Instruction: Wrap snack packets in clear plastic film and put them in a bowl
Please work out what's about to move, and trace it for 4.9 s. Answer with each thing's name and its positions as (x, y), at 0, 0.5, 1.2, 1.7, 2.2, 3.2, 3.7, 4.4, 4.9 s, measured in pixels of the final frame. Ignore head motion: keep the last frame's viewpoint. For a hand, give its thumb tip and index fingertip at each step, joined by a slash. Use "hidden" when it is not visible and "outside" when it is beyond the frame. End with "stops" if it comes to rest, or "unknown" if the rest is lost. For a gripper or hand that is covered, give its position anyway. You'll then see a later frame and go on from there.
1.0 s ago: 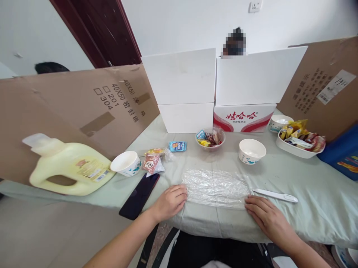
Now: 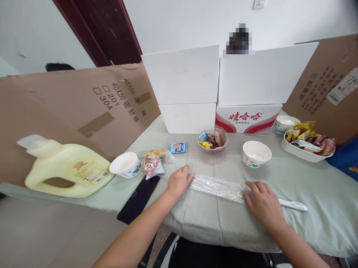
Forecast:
clear plastic film: (217, 188) (220, 189) (226, 197) (221, 193) (223, 195) (229, 211) (227, 196) (224, 195) (223, 194)
left hand: (191, 174)/(189, 171) (217, 198)/(211, 177) (231, 247)/(234, 214) (226, 228)/(221, 193) (224, 210)/(225, 199) (225, 206)/(231, 201) (218, 199)/(228, 183) (225, 198)/(228, 189) (216, 188)/(220, 189)
right hand: (246, 191)/(246, 183) (228, 216)/(231, 188) (258, 223)/(249, 222) (218, 179)/(213, 174) (219, 180)/(214, 174) (241, 233)/(231, 229) (233, 189)/(232, 190) (234, 198)/(226, 190) (231, 201)/(222, 194)

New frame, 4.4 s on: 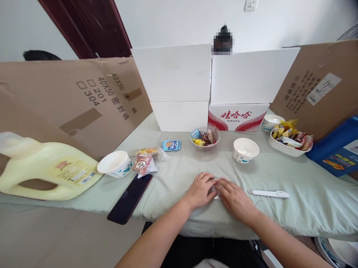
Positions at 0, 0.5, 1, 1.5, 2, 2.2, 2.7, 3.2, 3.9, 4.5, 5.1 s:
blue snack packet: (171, 146) (171, 146) (171, 146) (171, 146) (171, 146) (165, 145) (196, 170) (219, 186) (218, 194) stops
clear plastic film: hidden hidden hidden hidden hidden hidden (196, 170) (218, 185) (217, 192) stops
left hand: (217, 193)/(220, 183) (209, 183)/(213, 184) (208, 183)/(210, 183) (207, 184)/(210, 183) (192, 156)/(193, 153) (184, 145)/(181, 141) (195, 167)/(198, 157) (212, 193)/(217, 190) (206, 200)/(213, 194) (206, 196)/(208, 195) (199, 209)/(205, 209)
right hand: (225, 191)/(218, 185) (223, 195)/(214, 189) (239, 150)/(240, 149) (238, 155)/(238, 153) (254, 197)/(252, 190) (258, 199)/(255, 190) (259, 200)/(256, 190) (263, 199)/(257, 194) (240, 196)/(231, 193) (225, 204)/(222, 193) (245, 216)/(239, 212)

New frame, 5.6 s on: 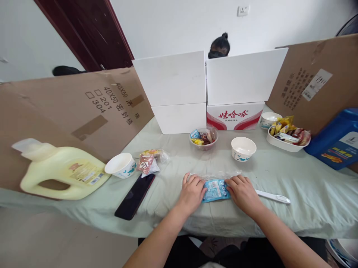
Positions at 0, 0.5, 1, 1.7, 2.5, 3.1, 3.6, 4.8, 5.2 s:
blue snack packet: (215, 191) (215, 191) (219, 192) (221, 197) (215, 159) (211, 139) (211, 137) stops
clear plastic film: (215, 183) (215, 202) (217, 204) (216, 201) (210, 187) (209, 194) (209, 193) (208, 196) (208, 192)
left hand: (204, 186)/(206, 183) (218, 241)/(219, 235) (218, 200)/(213, 185) (213, 200)/(221, 187) unknown
right hand: (228, 185)/(225, 182) (239, 225)/(233, 221) (230, 197)/(228, 187) (231, 201)/(228, 195) (232, 200)/(228, 194) (232, 200)/(228, 195) (232, 200)/(228, 194) (247, 213)/(245, 214) (238, 190)/(238, 185)

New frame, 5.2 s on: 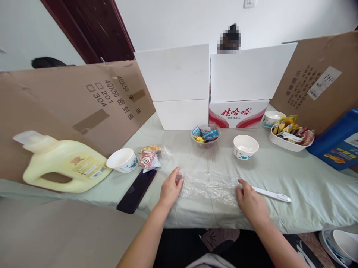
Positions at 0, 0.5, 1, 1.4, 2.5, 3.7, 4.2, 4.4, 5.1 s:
clear plastic film: (209, 188) (212, 189) (212, 188) (211, 187) (212, 185) (222, 208) (214, 206) (212, 191) (211, 192)
left hand: (181, 178)/(179, 168) (199, 189)/(204, 181) (212, 202)/(213, 181) (190, 199)/(194, 184) (183, 173)/(183, 172) (221, 198)/(220, 185) (221, 234)/(227, 234) (212, 196)/(214, 197) (205, 181)/(211, 181)
right hand: (239, 187)/(239, 182) (239, 187)/(239, 180) (215, 201)/(215, 179) (230, 212)/(227, 188) (239, 186)/(240, 186) (241, 240)/(239, 227) (233, 207)/(220, 203) (230, 208)/(219, 208) (230, 206)/(219, 206)

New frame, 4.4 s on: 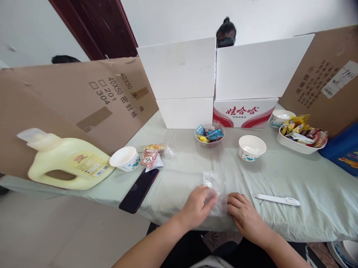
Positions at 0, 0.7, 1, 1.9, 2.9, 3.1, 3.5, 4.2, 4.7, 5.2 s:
clear plastic film: (215, 194) (215, 195) (212, 192) (212, 192) (214, 185) (212, 185) (248, 145) hidden hidden hidden
red snack packet: (149, 158) (149, 158) (149, 158) (149, 158) (149, 158) (149, 158) (149, 158) (149, 158) (171, 154) (212, 182)
clear plastic film: hidden hidden hidden hidden hidden hidden hidden (145, 160) (171, 152) (213, 179)
white utility knife: (277, 199) (277, 199) (277, 199) (277, 199) (277, 199) (277, 199) (277, 199) (271, 196) (267, 195) (247, 189)
left hand: (215, 200)/(217, 201) (208, 184)/(215, 183) (208, 183)/(215, 178) (209, 190)/(216, 176) (208, 187)/(211, 179) (203, 184)/(206, 175) (206, 186)/(208, 180) (178, 173)/(179, 167) (167, 159)/(162, 149) (207, 181)/(204, 170)
right hand: (235, 213)/(223, 212) (234, 210)/(223, 210) (222, 219)/(212, 205) (217, 190)/(212, 190) (220, 181)/(216, 180) (219, 187)/(216, 190) (249, 144)/(249, 143) (252, 187)/(251, 182) (269, 199)/(266, 192) (250, 194)/(247, 187)

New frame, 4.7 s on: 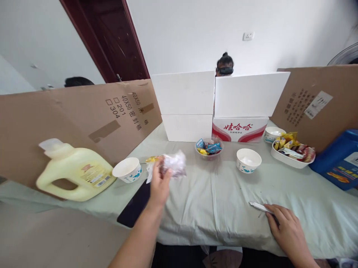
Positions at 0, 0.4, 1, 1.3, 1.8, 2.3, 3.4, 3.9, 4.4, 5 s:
red snack packet: (175, 165) (212, 194) (213, 195) (212, 199) (208, 203) (208, 203) (195, 172) (202, 142) stops
clear plastic film: (175, 163) (213, 191) (213, 193) (210, 197) (211, 204) (207, 214) (200, 209) (199, 204) (204, 209) (220, 233)
white utility knife: (265, 208) (245, 201) (251, 196) (262, 204) stops
left hand: (171, 170)/(166, 160) (207, 193)/(204, 182) (211, 196)/(210, 185) (201, 190)/(202, 191) (184, 197)/(184, 189) (195, 230)/(198, 232) (194, 170)/(198, 169) (201, 140)/(197, 136) (190, 183)/(191, 177) (189, 217)/(196, 209)
right hand: (267, 213)/(265, 206) (249, 206)/(245, 200) (255, 199)/(251, 195) (217, 205)/(216, 194) (248, 206)/(245, 199) (225, 225)/(221, 225) (222, 204)/(219, 191) (221, 204)/(219, 191) (229, 207)/(228, 196) (253, 228)/(246, 218)

